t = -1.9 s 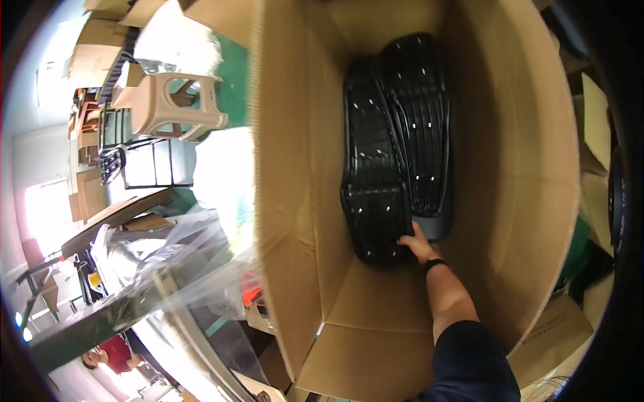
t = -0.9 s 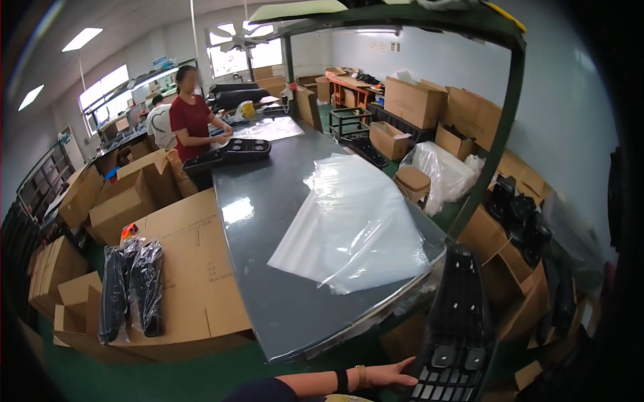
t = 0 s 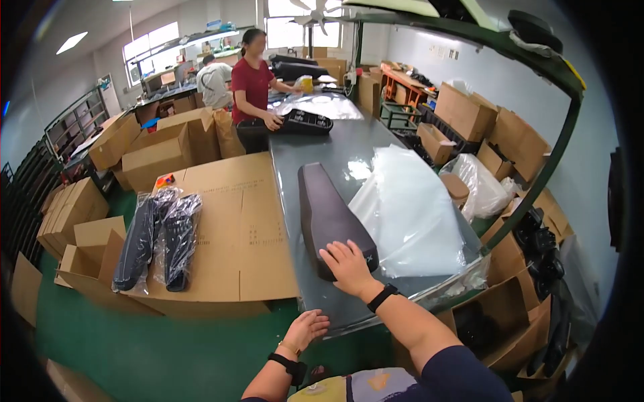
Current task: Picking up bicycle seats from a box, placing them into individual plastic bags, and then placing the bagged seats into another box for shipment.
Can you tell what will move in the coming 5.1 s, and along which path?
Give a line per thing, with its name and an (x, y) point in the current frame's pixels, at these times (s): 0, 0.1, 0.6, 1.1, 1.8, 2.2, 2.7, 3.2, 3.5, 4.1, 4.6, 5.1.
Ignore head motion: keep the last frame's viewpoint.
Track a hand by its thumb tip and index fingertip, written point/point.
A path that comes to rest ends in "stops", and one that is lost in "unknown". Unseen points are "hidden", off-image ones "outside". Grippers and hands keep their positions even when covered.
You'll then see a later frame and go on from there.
black bicycle seat: (333, 219) (330, 225) (330, 225) (330, 225) (325, 226) (339, 253) (404, 307) (466, 335) (489, 346) (560, 354) (572, 326) (572, 321)
left hand: (318, 310)/(324, 310) (316, 322)/(321, 319) (311, 322)/(313, 318) (328, 312)/(331, 307) (311, 271)/(316, 272) (340, 319)/(343, 306) (357, 294)/(378, 304) (442, 327)/(441, 327) (492, 354)/(493, 355) (481, 374)/(478, 371) (477, 368)/(470, 368) (468, 364)/(462, 361)
right hand: (336, 276)/(324, 257) (333, 304)/(325, 289) (385, 364)/(383, 360) (372, 351)/(369, 345) (384, 338)/(385, 322) (356, 311)/(381, 267) (430, 356)/(423, 341) (472, 395)/(467, 383) outside (536, 395)/(535, 388) (563, 343)/(560, 343) (564, 340)/(561, 341)

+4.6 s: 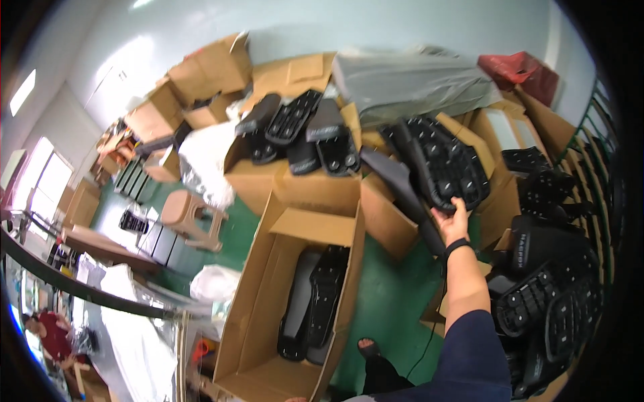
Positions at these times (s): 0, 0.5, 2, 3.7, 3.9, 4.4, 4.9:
black bicycle seat: (443, 163) (435, 153) (417, 153) (399, 156) (399, 156) (399, 156) hidden
black bicycle seat: (326, 296) (326, 296) (326, 296) (302, 280) (293, 288) (309, 396) (113, 400)
left hand: outside/(303, 398) (294, 398)/(291, 395) (229, 380)/(213, 374) (192, 359)/(163, 343) (196, 354)/(164, 340) (251, 398)/(203, 378) outside
right hand: (455, 197)/(450, 196) (452, 182)/(448, 185) (443, 169)/(447, 170) (316, 279)/(311, 283) (319, 282)/(310, 289) (387, 348)/(370, 350) outside

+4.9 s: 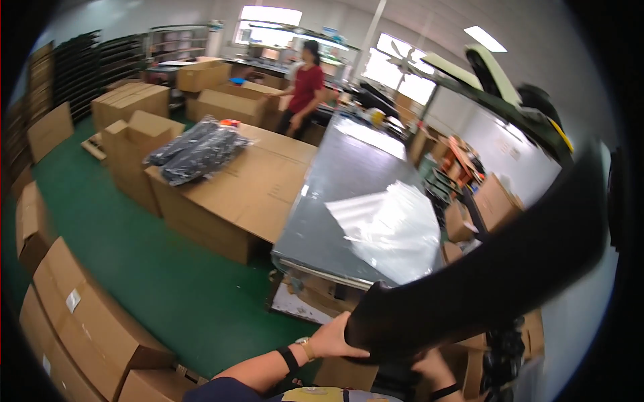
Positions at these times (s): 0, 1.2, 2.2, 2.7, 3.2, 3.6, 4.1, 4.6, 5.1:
black bicycle seat: (483, 279) (345, 188) (324, 168) (310, 200) (369, 275) (400, 288) (413, 289) (421, 301) (404, 275)
clear plastic bag: hidden hidden hidden hidden hidden (406, 230) (405, 224) (398, 236) (371, 198)
left hand: (365, 351)/(359, 317) (307, 241)/(309, 244) (312, 191)/(309, 172) (247, 210)/(255, 200) (332, 225)/(336, 234) (359, 242)/(360, 233) (377, 267)/(380, 264) (377, 272)/(375, 267) (311, 177)/(311, 185)
right hand: (412, 365)/(420, 340) (365, 238)/(358, 239) (373, 278)/(370, 277) (397, 202)/(402, 189) (396, 289)/(391, 289) (426, 298)/(416, 304) (440, 306)/(432, 308) (444, 318)/(436, 320) (430, 284)/(422, 287)

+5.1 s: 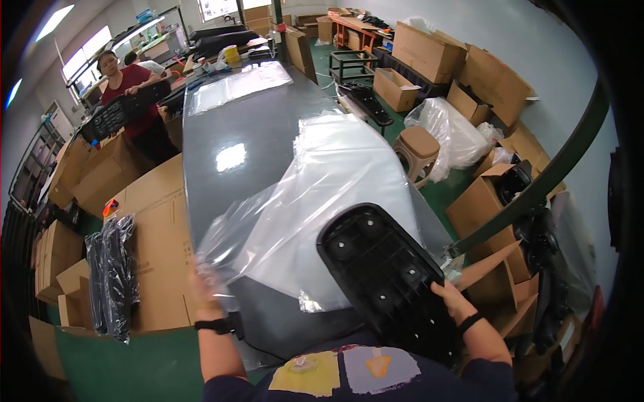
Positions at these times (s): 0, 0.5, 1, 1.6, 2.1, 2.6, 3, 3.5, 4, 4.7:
black bicycle seat: (390, 281) (308, 269) (311, 263) stops
clear plastic bag: (277, 216) (158, 312) (221, 300) (232, 299) (216, 306) (209, 314) (210, 313) (196, 320) (160, 269) (155, 266)
left hand: (190, 258)/(199, 267) (136, 363)/(141, 358) (262, 325)/(265, 326) (258, 333)/(249, 333) (257, 336)/(258, 335) (241, 338)/(247, 336) (253, 341)/(249, 332) (151, 336)/(156, 341) (162, 308)/(152, 310) (142, 303)/(145, 315)
right hand: (431, 283)/(422, 279) (315, 246)/(323, 253) (285, 323)/(282, 320) (264, 324)/(277, 326) (250, 324)/(254, 329) (237, 338)/(253, 332) (235, 336)/(258, 336) (238, 301)/(245, 294) (130, 229)/(137, 219) (163, 227)/(167, 211)

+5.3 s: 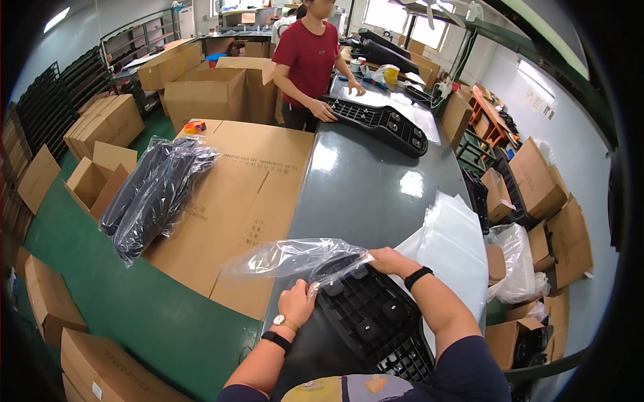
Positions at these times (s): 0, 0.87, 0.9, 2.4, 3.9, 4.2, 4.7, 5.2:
black bicycle seat: (374, 317) (374, 317) (374, 317) (370, 334) (321, 299) (296, 304) (226, 268) (198, 215)
clear plastic bag: (300, 261) (322, 265) (320, 266) (318, 256) (322, 292) (289, 288) (228, 257) (201, 209)
left hand: (316, 286)/(306, 291) (334, 311)/(324, 312) (336, 312)/(328, 311) (392, 309)/(393, 302) (416, 373)/(425, 357) (387, 357)/(395, 346) (221, 294)/(228, 288) (187, 314)/(187, 308)
right hand: (363, 257)/(367, 258) (384, 276)/(382, 273) (388, 284)/(384, 279) outside/(414, 389) (383, 384)/(377, 366) (359, 376)/(350, 361) (223, 326)/(217, 321) (187, 307)/(183, 306)

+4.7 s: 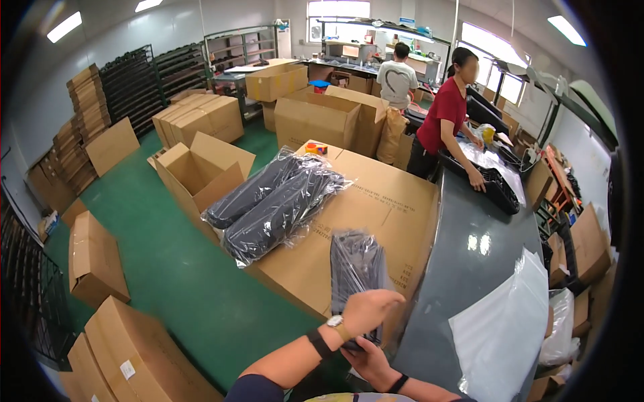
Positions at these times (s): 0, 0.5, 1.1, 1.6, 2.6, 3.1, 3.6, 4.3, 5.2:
black bicycle seat: (357, 286) (321, 233) stops
black bicycle seat: hidden hidden hidden outside outside outside hidden (477, 350) (466, 301)
clear plastic bag: (357, 276) (324, 228) stops
left hand: (393, 303)/(399, 299) (301, 324)/(301, 319) (352, 396)/(356, 394) outside (471, 395)/(495, 370) outside/(498, 389) outside (449, 357)/(444, 353) (384, 400)/(393, 397)
right hand: (358, 338)/(349, 333) (298, 317)/(293, 316) outside/(371, 400) unknown

